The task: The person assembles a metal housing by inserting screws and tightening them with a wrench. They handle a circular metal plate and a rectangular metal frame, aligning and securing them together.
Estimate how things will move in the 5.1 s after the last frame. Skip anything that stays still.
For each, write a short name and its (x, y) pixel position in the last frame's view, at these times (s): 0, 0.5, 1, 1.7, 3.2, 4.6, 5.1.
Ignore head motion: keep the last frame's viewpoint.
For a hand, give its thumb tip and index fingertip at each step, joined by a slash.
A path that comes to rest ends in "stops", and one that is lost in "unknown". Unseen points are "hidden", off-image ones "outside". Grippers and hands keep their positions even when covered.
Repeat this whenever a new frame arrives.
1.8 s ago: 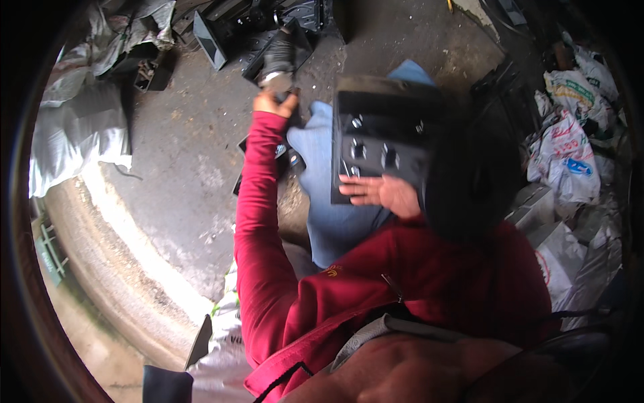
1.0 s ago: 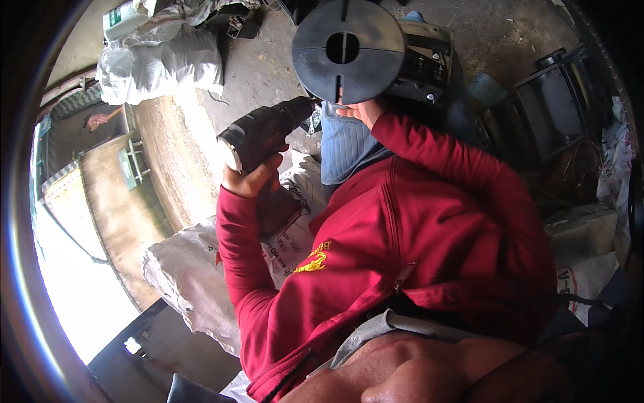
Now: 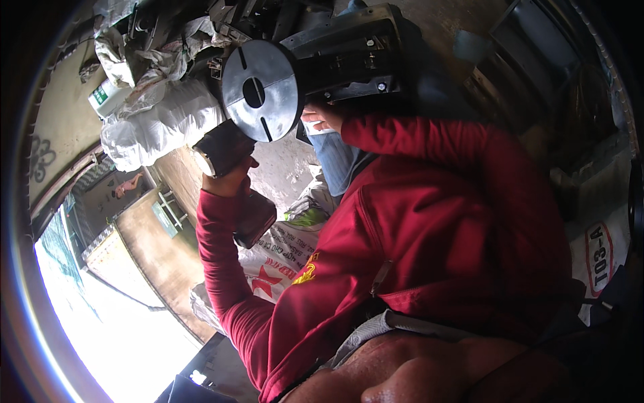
cordless drill: (229, 156) (224, 155) (225, 159) (231, 162) (216, 145) (256, 93) (290, 96)
black metal housing with round plate: (322, 73) (319, 78) (318, 79) (331, 71) (324, 128) (331, 79) (335, 72)
left hand: (248, 159)/(247, 142) (247, 155)/(247, 159) (245, 157)/(249, 155) (250, 167)/(249, 152) (218, 155)/(224, 136) (261, 110)/(292, 89) (268, 119)/(314, 55)
right hand: (301, 101)/(294, 105) (299, 106)/(291, 111) (300, 112)/(290, 117) (309, 128)/(303, 134) (289, 98)/(276, 98) (374, 75)/(354, 73) (368, 72)/(350, 65)

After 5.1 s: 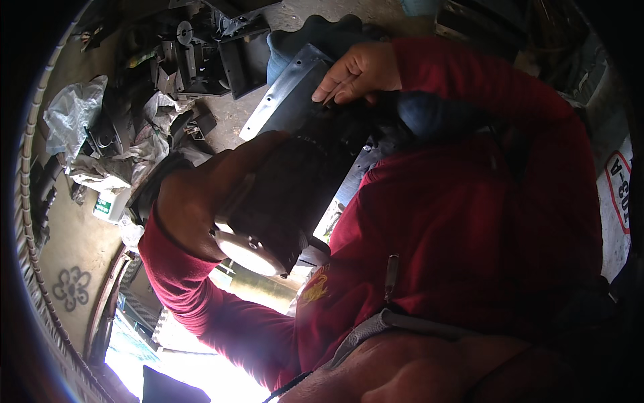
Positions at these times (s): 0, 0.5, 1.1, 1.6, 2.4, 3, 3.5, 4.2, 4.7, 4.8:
cordless drill: (282, 196) (299, 179) (244, 330) (368, 289) (377, 251) (378, 278) (300, 257) (339, 181) (299, 179) (299, 179)
black metal housing with round plate: (307, 113) (306, 106) (308, 135) (296, 151) (295, 160) (293, 139) (323, 105) (334, 94) stops
left hand: (275, 225)/(280, 142) (282, 211)/(290, 138) (287, 274)/(277, 254) (362, 246)/(345, 226) (359, 246)/(344, 222) (363, 229)/(341, 207) (295, 259)/(302, 215) (339, 162)/(345, 155) (335, 162)/(315, 175) (316, 159)/(306, 167)
right hand: (338, 102)/(317, 101) (336, 102)/(315, 98) (368, 97)/(375, 122) (355, 118)/(348, 131) (358, 132)/(352, 146) (359, 110)/(349, 118) (389, 12)/(385, 22) outside outside outside

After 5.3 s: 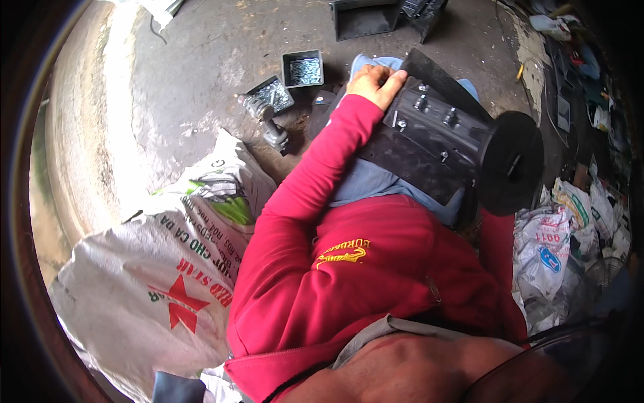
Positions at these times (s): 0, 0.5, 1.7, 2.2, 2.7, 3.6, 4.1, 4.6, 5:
black metal housing with round plate: (439, 133) (452, 119) (430, 147) (432, 146) (435, 148) (430, 146) (427, 149) (423, 144) (408, 127)
small silver wrench: hidden hidden hidden hidden hidden hidden hidden (253, 101) (403, 201)
left hand: (402, 76)/(390, 74) (407, 38)/(414, 28) (285, 83)/(277, 82) (270, 96)/(267, 98) (272, 97)/(267, 98) (276, 92)/(276, 94) (282, 106)/(275, 103) (270, 90)/(268, 91) (406, 212)/(412, 205)
right hand: (528, 162)/(525, 145) (538, 123)/(547, 105) (436, 172)/(447, 158) (437, 182)/(449, 165) (437, 186)/(448, 170) (429, 175)/(445, 161) (426, 178)/(442, 164) (429, 169)/(448, 151) (424, 162)/(440, 146)

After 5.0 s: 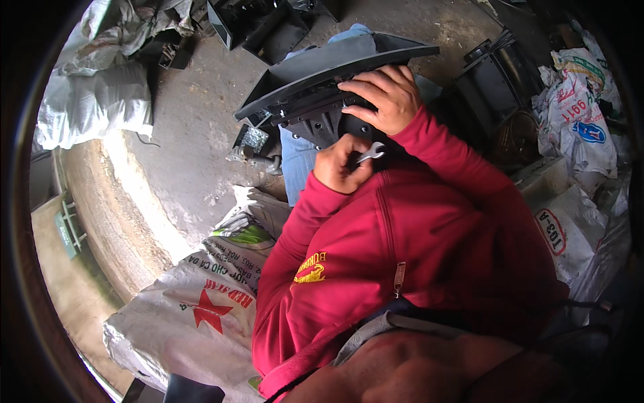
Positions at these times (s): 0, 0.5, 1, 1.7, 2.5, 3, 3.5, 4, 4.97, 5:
black metal housing with round plate: (330, 93) (331, 91) (333, 90) (338, 79) stops
small silver wrench: (366, 154) (395, 163) (383, 164) (363, 165) stops
left hand: (367, 161)/(365, 151) (398, 168)/(406, 159) (406, 169)/(414, 156) (332, 97)/(327, 81) (329, 110)/(330, 91) (333, 109)/(337, 87) (337, 110)/(339, 87) (334, 111)/(335, 87) (344, 116)/(334, 93) (345, 116)/(333, 93)

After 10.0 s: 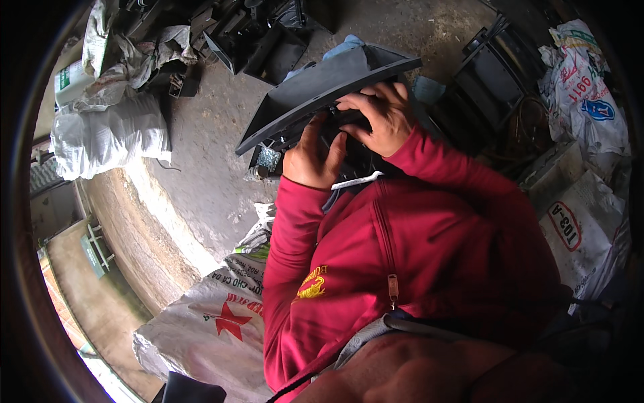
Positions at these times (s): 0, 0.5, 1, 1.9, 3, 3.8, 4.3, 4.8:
left hand: (345, 139)/(320, 113) (342, 147)/(325, 116) (349, 156)/(322, 117) (347, 149)/(325, 117) (340, 144)/(330, 117) (347, 153)/(323, 115) (354, 157)/(322, 115) (355, 155)/(324, 113)

